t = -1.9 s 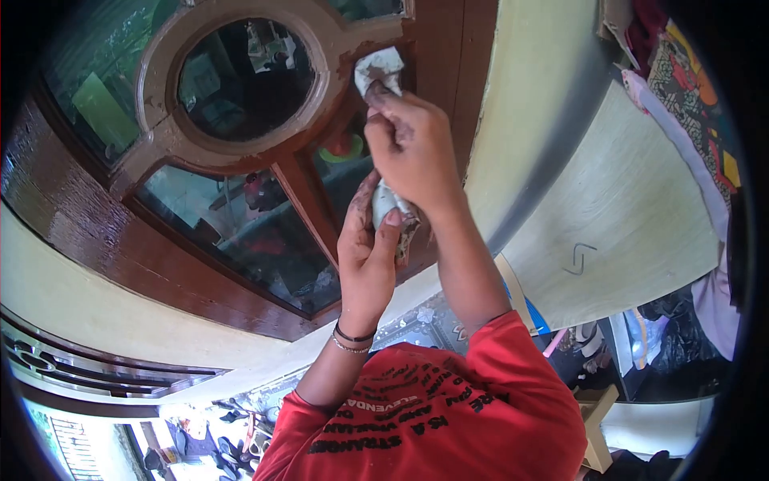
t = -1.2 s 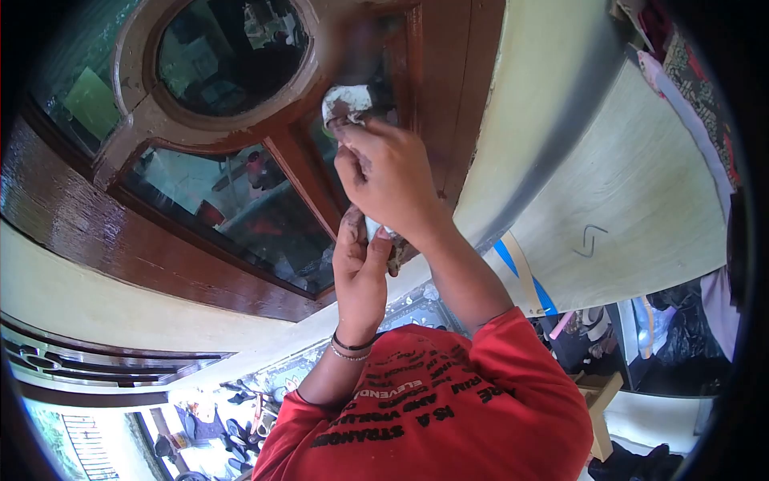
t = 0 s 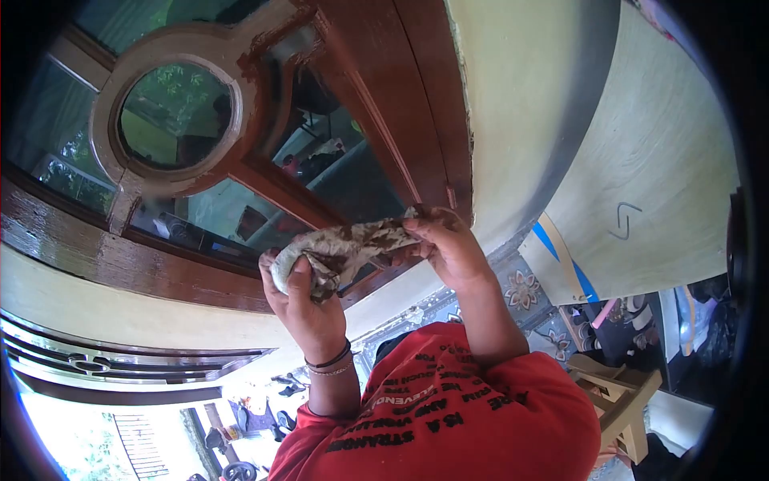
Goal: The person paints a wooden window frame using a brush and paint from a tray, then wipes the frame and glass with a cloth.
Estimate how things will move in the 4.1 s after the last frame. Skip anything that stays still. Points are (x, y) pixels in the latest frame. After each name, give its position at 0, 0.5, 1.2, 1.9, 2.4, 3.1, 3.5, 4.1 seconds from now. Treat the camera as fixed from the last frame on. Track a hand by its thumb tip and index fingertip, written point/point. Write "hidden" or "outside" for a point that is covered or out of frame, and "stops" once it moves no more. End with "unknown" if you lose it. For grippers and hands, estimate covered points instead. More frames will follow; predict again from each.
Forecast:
paint-stained white cloth: (344, 247) (346, 279) (362, 245) (312, 111) (295, 62) (362, 85) (412, 188) (431, 241)
left hand: (296, 264)/(285, 246) (328, 260)/(309, 245) (357, 248)/(337, 252) (374, 219)/(358, 176) (336, 244)/(306, 187) (308, 284)/(299, 234) (325, 297)/(317, 254) (339, 306)/(331, 262)
right hand: (412, 222)/(400, 217) (381, 265)/(376, 229) (390, 230)/(388, 228) (322, 143)/(320, 110) (324, 92)/(284, 61) (370, 114)/(371, 99) (413, 206)/(415, 192) (432, 253)/(432, 246)

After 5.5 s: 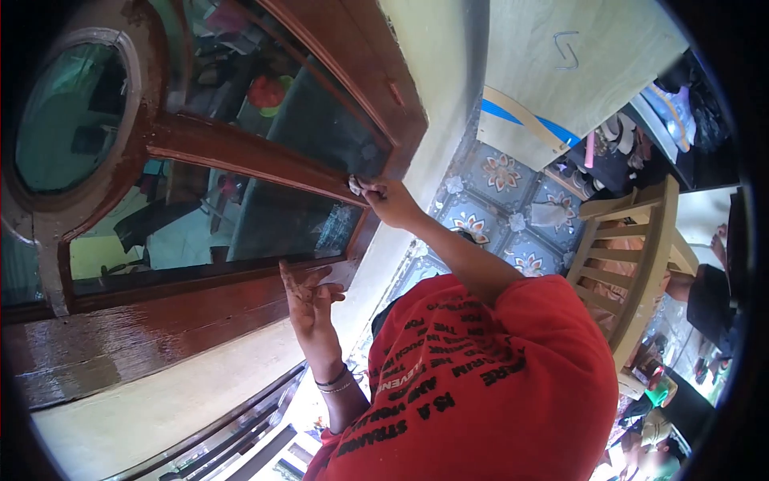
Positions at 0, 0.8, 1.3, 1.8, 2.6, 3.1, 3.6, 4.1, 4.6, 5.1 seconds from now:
paint-stained white cloth: (359, 185) (222, 116) (387, 228) (394, 219) (369, 221) (349, 263) (231, 1) outside (189, 16) (185, 104)
left hand: (322, 287)/(283, 265) (327, 292)/(283, 270) (377, 255)/(365, 232) (381, 232)/(384, 224) (369, 223)/(362, 225) (340, 276)/(338, 275) (228, 394)/(218, 391) (224, 376)/(215, 379) (217, 372)/(211, 373) (217, 371)/(212, 373)
right hand: (367, 192)/(360, 186) (236, 134)/(221, 122) (386, 236)/(367, 222) (415, 214)/(410, 208) (380, 210)/(355, 200) (356, 277)/(328, 259) outside outside (197, 3)/outside (199, 98)/(186, 86)

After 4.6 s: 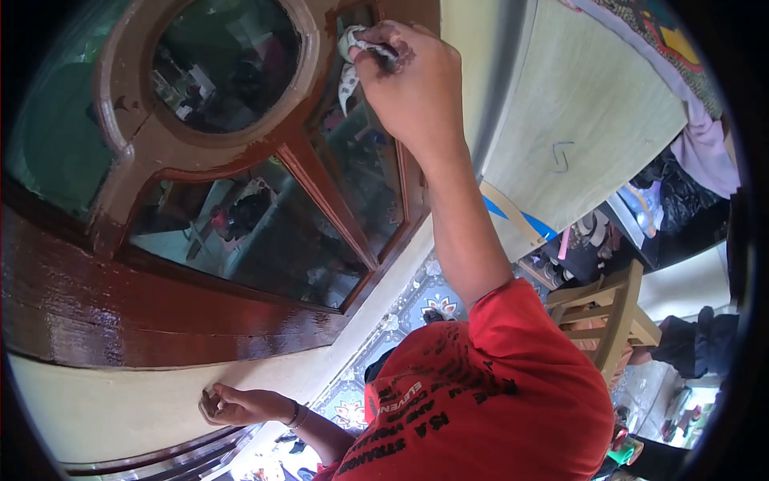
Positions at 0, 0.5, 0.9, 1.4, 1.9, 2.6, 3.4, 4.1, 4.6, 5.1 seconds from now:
paint-stained white cloth: (353, 55) (326, 126) (321, 131) (350, 187) (374, 237) (398, 262) (380, 288) (376, 295) (401, 291) (418, 298)
left hand: (213, 389)/(203, 389) (213, 388)/(204, 390) (213, 390)/(205, 389) (214, 389)/(204, 389) (222, 392)/(211, 391) (286, 382)/(278, 371) (372, 299)/(369, 292) (349, 305)/(343, 300) (345, 311)/(340, 298) (402, 288)/(394, 292)
right hand: (367, 50)/(369, 35) (340, 128)/(335, 113) (346, 146)/(330, 136) (366, 206)/(360, 198) (382, 245)/(375, 239) (401, 256)/(400, 246) (439, 261)/(428, 256) (400, 298)/(387, 281) (419, 276)/(413, 272) (431, 271)/(436, 235)

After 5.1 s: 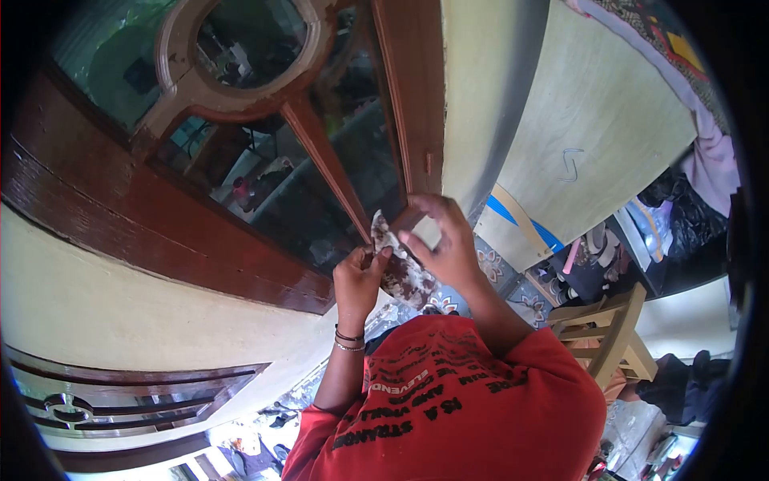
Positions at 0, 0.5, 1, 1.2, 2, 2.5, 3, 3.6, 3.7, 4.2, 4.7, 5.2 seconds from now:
paint-stained white cloth: (400, 267) (391, 210) (363, 45) (357, 37) (374, 102) (391, 165) (399, 208) (397, 281) (391, 295) (363, 309) (414, 223) (407, 226)
left hand: (385, 254)/(379, 258) (321, 256)/(322, 246) (212, 311)/(204, 304) (209, 303)/(201, 300) (207, 301)/(201, 301) (206, 301)/(200, 302) (207, 299)/(198, 302) (365, 294)/(343, 277) (383, 303)/(359, 279) (356, 306)/(353, 308) (357, 307)/(344, 298) (347, 302)/(341, 296)
right hand: (408, 234)/(414, 200) (394, 210)/(397, 195) (371, 36)/(382, 23) (364, 25)/(369, 11) (381, 87)/(384, 78) (397, 158)/(399, 152) (404, 202)/(406, 197) (391, 267)/(386, 268) (382, 286)/(377, 285) (366, 303)/(356, 296) (411, 227)/(418, 218) (407, 230)/(409, 218)

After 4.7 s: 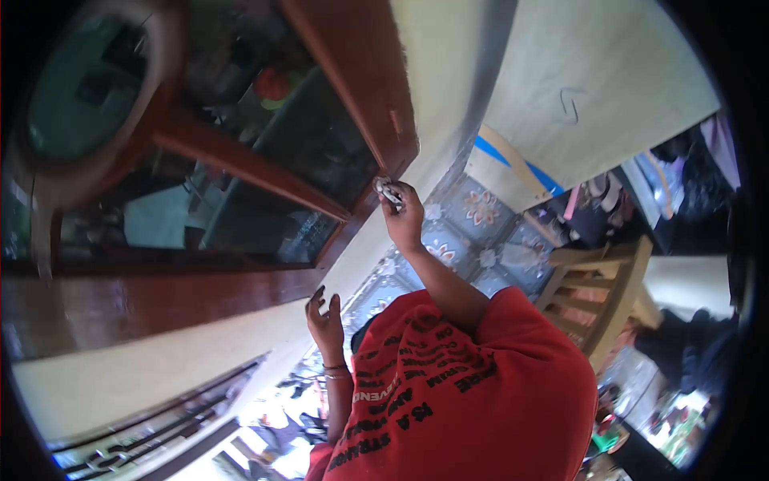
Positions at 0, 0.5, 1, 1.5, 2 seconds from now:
paint-stained white cloth: (387, 192) (381, 194) (367, 195) (359, 202) (306, 160)
left hand: (337, 297)/(322, 288) (327, 291)/(320, 284) (307, 292)/(303, 284) (317, 280)/(310, 271) (301, 233)/(284, 213)
right hand: (385, 196)/(391, 186) (382, 198)/(383, 185) (369, 191)/(367, 188) (354, 200)/(357, 197) (299, 153)/(304, 149)

